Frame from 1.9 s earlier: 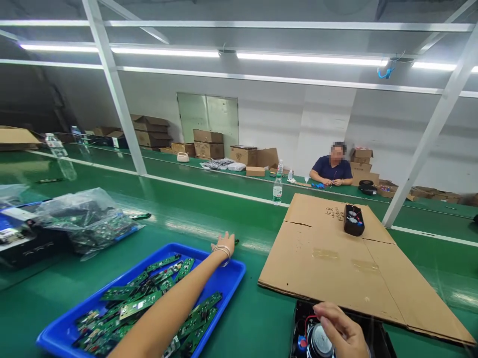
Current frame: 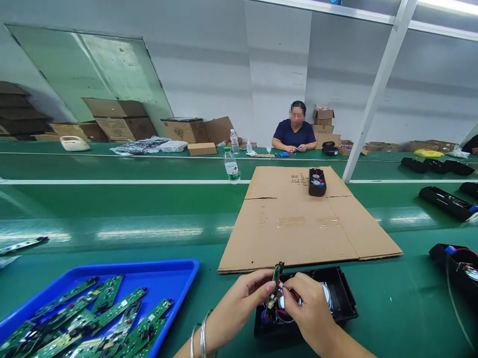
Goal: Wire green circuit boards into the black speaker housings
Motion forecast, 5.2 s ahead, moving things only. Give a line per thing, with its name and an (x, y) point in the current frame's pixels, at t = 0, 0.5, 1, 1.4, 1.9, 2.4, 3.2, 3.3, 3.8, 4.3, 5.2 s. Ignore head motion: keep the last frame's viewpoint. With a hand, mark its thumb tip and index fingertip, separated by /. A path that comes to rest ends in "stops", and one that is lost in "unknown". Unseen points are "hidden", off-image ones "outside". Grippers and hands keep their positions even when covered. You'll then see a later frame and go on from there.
green circuit board: (273, 289) (274, 298) (273, 314) (288, 296) (286, 293) (289, 296) (291, 305) (291, 305) (280, 302) (285, 296) (289, 294)
left hand: (280, 282)/(288, 275) (285, 298)/(286, 299) (282, 307)/(277, 303) (294, 300)/(293, 289) (290, 294)/(289, 283) (290, 304)/(293, 290) (290, 310)/(303, 301) (292, 311)/(304, 302) (283, 309)/(289, 296) (290, 300)/(292, 290) (293, 300)/(294, 289)
right hand: (287, 288)/(280, 300) (285, 290)/(284, 311) (322, 306)/(328, 313) (323, 309)/(316, 318) (306, 295)/(299, 300) (301, 303)/(299, 312) (301, 306)/(296, 304) (301, 307)/(295, 306) (310, 294)/(301, 292) (308, 286)/(304, 287) (304, 306)/(296, 317)

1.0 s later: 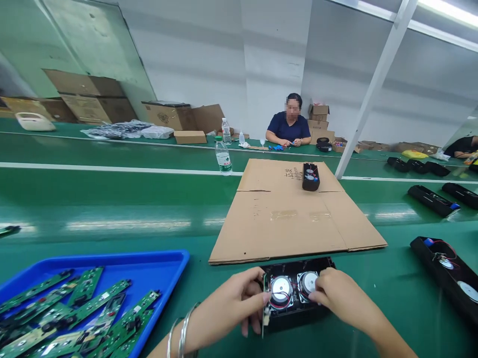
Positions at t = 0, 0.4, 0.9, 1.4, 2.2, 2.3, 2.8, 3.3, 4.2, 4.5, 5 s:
green circuit board: (266, 301) (280, 284) (278, 282) (281, 285) (283, 293) (283, 293) (272, 291) (278, 285) (281, 283) (282, 283) (283, 288)
left hand: (275, 294)/(269, 291) (286, 288)/(285, 278) (283, 283)/(281, 273) (282, 292)/(285, 279) (282, 297)/(295, 289) (284, 299)/(295, 290) (275, 296)/(281, 284) (282, 288)/(284, 279) (285, 289)/(286, 279) (286, 289)/(287, 281) (288, 294)/(292, 285)
right hand: (312, 294)/(318, 300) (313, 296)/(306, 304) (297, 284)/(290, 289) (293, 292)/(290, 299) (292, 294)/(288, 292) (293, 295)/(286, 294) (301, 283)/(292, 282) (300, 275)/(295, 276) (296, 293)/(288, 304) (296, 293)/(289, 304) (294, 296)/(290, 312)

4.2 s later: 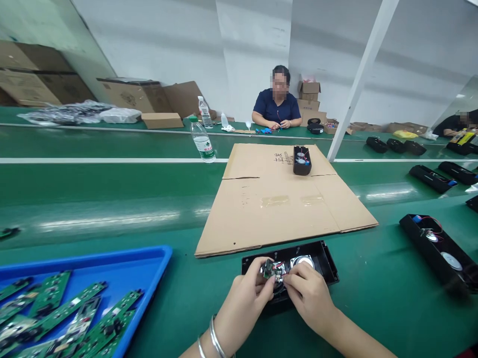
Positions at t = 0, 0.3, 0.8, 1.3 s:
left hand: (277, 276)/(278, 266) (278, 277)/(280, 268) (280, 281)/(285, 272) (278, 279)/(287, 272)
right hand: (289, 279)/(281, 289) (289, 279)/(282, 289) (287, 282)/(283, 296) (287, 281)/(281, 277)

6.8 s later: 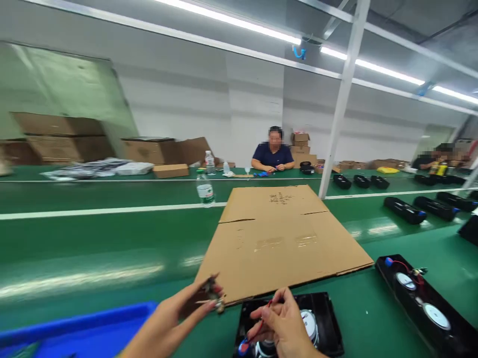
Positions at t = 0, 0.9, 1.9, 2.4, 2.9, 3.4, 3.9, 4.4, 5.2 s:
green circuit board: (212, 292) (246, 323) (252, 329) (254, 333) (260, 331) (267, 329) (274, 328) (274, 332) (276, 333)
left hand: (214, 303)/(221, 277) (252, 324)/(258, 311) (260, 336)/(269, 319) unknown
right hand: (263, 310)/(272, 307) (257, 320)/(257, 332) (256, 329)/(252, 338) (253, 340)/(251, 349) outside/(287, 347) (280, 336)/(277, 338) (283, 337)/(280, 352) (283, 338)/(279, 333) (282, 337)/(280, 345)

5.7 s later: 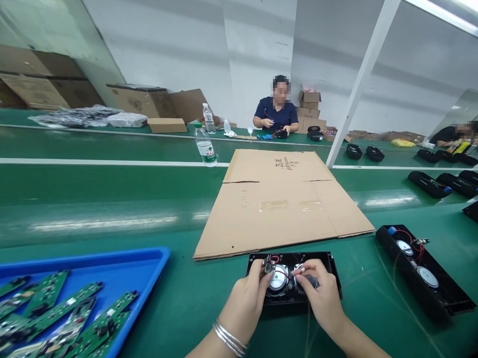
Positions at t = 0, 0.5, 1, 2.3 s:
green circuit board: (268, 266) (277, 276) (276, 275) (284, 284)
left hand: (268, 271)/(272, 271) (276, 280)/(280, 274) (278, 280)/(279, 274) (279, 291)/(291, 282)
right hand: (298, 273)/(297, 270) (293, 281)/(287, 290) (293, 283)/(285, 290) (292, 290)/(284, 286)

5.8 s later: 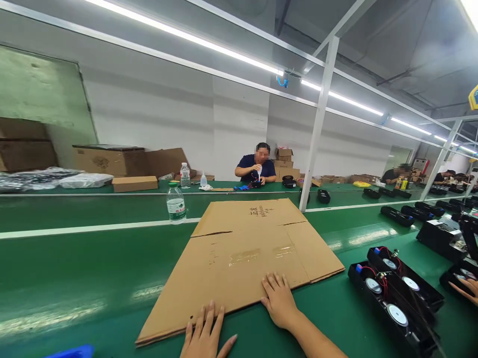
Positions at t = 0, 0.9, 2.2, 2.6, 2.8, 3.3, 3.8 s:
black speaker housing: hidden hidden (277, 218) (278, 226) (279, 230) (242, 279) (255, 329)
green circuit board: hidden hidden (211, 273) (211, 275) (209, 274) (190, 286) (180, 303)
left hand: (231, 333)/(223, 307) (233, 318)/(229, 294) (217, 271)/(214, 269) (214, 273)/(210, 274) (210, 272)/(208, 273) (192, 281)/(196, 276) (188, 299)/(188, 294)
right hand: (262, 299)/(260, 281) (266, 283)/(264, 271) (269, 277)/(272, 268) unknown

